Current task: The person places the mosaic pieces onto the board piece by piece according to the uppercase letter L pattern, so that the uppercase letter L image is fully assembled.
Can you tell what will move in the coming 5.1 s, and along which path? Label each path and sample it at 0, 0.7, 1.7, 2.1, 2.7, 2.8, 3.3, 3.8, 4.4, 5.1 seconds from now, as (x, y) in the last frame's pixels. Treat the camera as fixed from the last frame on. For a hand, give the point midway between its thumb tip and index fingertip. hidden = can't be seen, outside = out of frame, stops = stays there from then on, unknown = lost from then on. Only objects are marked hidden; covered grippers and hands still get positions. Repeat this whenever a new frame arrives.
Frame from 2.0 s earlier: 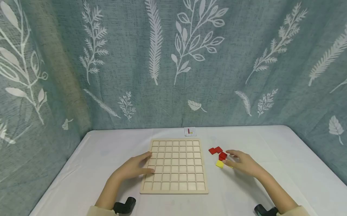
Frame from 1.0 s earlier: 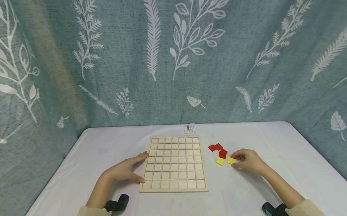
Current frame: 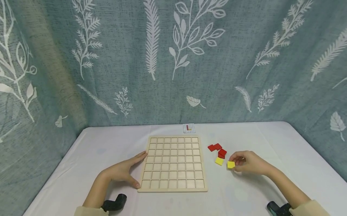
yellow square mosaic tile: (231, 164) (219, 159) (185, 164) stops
right hand: (223, 164) (211, 158) (178, 163) (177, 164) (174, 165) (174, 164) (174, 160) (187, 158) (209, 155) (209, 157)

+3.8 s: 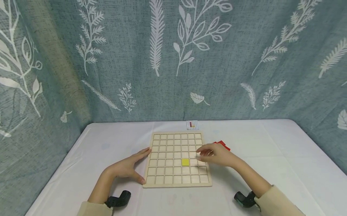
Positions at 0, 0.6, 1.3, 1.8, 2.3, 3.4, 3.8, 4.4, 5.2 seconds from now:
yellow square mosaic tile: (223, 158) (223, 158) (223, 158) (223, 158) (223, 158) (224, 167) (225, 167) (213, 164) (183, 162)
right hand: (191, 155) (213, 153) (212, 155) (214, 157) (215, 158) (216, 167) (217, 167) (206, 164) (176, 160)

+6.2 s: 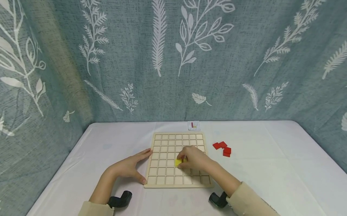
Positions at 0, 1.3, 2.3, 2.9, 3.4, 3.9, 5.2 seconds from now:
right hand: (171, 162) (173, 161) (203, 160) (215, 154) (221, 150) (220, 150) (219, 154)

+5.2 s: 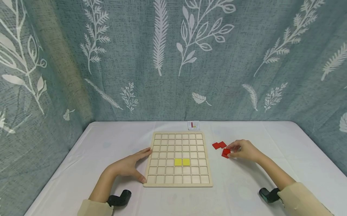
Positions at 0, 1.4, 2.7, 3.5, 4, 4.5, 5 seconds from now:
red square mosaic tile: (227, 152) (223, 149) (190, 144) (178, 142) (173, 142) stops
right hand: (219, 151) (216, 149) (183, 145) (170, 143) (166, 142) stops

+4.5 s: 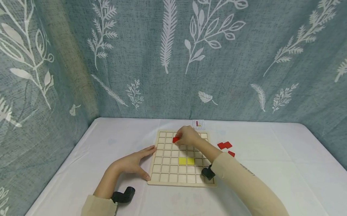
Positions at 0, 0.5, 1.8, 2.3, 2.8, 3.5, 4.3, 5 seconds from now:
right hand: (169, 140) (169, 140) (180, 146) (197, 144) (212, 145) (222, 151) (222, 155) (222, 156)

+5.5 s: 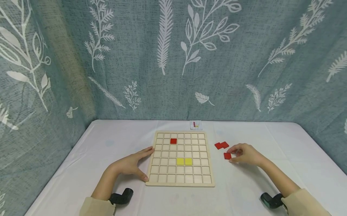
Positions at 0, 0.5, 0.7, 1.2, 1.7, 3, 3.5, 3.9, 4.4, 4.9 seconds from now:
red square mosaic tile: (228, 156) (228, 155) (228, 154) (230, 155) (231, 154) (200, 149) (186, 147) (180, 147) (176, 147) (174, 147)
right hand: (220, 156) (220, 155) (221, 154) (223, 155) (223, 154) (193, 149) (181, 147) (174, 147) (169, 146) (168, 146)

